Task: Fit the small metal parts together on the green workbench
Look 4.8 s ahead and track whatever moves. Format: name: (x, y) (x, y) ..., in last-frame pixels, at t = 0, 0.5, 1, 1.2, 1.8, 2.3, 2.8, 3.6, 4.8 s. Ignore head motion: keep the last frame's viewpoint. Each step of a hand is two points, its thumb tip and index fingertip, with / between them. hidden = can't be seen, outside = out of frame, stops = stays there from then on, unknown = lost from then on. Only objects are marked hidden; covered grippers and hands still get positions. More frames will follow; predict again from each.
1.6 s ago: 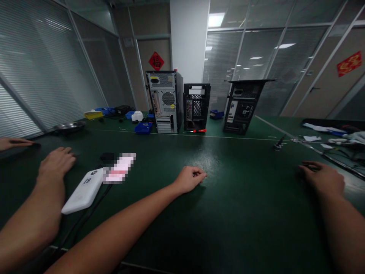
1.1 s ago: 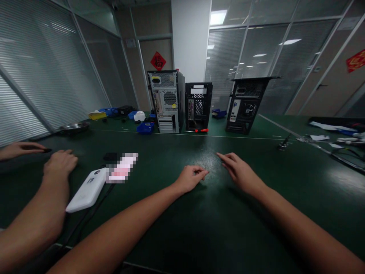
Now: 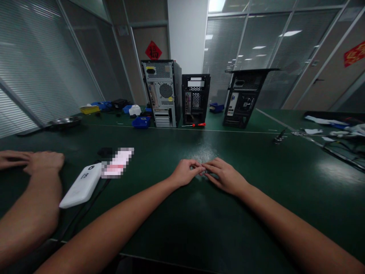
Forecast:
right hand: (208, 176)/(201, 167) (210, 175)/(204, 167) (208, 176)/(203, 167) (207, 176)/(205, 171) (250, 150)/(249, 145) (305, 156)/(306, 158) (296, 161)/(301, 153) (213, 175)/(200, 166) (213, 175)/(204, 165)

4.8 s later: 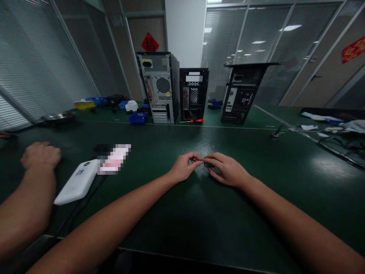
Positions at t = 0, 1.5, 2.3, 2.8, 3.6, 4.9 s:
small metal part: (204, 162) (211, 157) hidden hidden hidden hidden
left hand: (202, 163)/(201, 161) (202, 160)/(205, 169) (202, 161)/(202, 173) (202, 162)/(202, 172) (202, 167)/(201, 170) (202, 164)/(203, 167)
right hand: (210, 170)/(202, 161) (210, 161)/(210, 158) (296, 150)/(298, 151) (290, 156)/(297, 153) (209, 171)/(198, 164) (210, 167)/(205, 159)

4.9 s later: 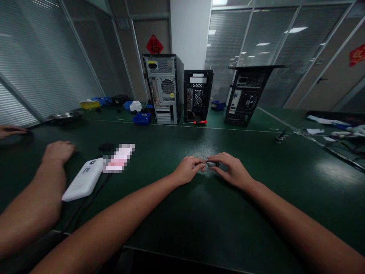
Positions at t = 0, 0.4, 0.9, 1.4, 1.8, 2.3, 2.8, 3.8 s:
small metal part: hidden hidden hidden hidden hidden hidden (201, 165) (213, 174)
left hand: (206, 165)/(207, 169) (205, 165)/(203, 174) (206, 164)/(201, 174) (206, 165)/(201, 175) (206, 165)/(202, 175) (205, 162)/(202, 171) (204, 168)/(202, 170) (203, 170)/(205, 168)
right hand: (213, 168)/(209, 161) (208, 172)/(201, 163) (210, 169)/(207, 162) (279, 151)/(286, 149) (299, 157)/(304, 152) (247, 154)/(245, 140) (214, 171)/(198, 163) (214, 178)/(215, 170)

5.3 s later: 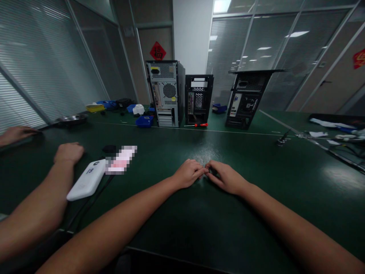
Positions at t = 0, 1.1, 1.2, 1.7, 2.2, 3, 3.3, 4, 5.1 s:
small metal part: hidden hidden hidden hidden (201, 172) (204, 172) (213, 163) (208, 169) (211, 166)
left hand: (208, 170)/(200, 179) (201, 167)/(193, 174) (201, 168)/(193, 174) (202, 166)/(198, 167) (202, 172)/(199, 173) (201, 172)/(200, 172) (200, 164)/(196, 169) (204, 171)/(201, 168) (203, 170)/(202, 167)
right hand: (209, 175)/(207, 171) (298, 163)/(304, 159) (297, 163)/(299, 157) (222, 164)/(216, 155) (206, 177)/(201, 170) (209, 176)/(206, 171) (213, 168)/(211, 162) (210, 174)/(207, 166) (211, 170)/(208, 164)

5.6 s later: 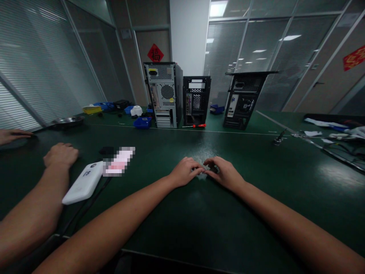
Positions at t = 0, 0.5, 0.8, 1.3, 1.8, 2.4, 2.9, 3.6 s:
small metal part: (205, 169) (205, 166) (205, 167) hidden hidden (285, 156) hidden hidden
right hand: (206, 172)/(205, 164) (205, 168)/(205, 163) (207, 170)/(204, 164) (235, 151)/(235, 150) unknown

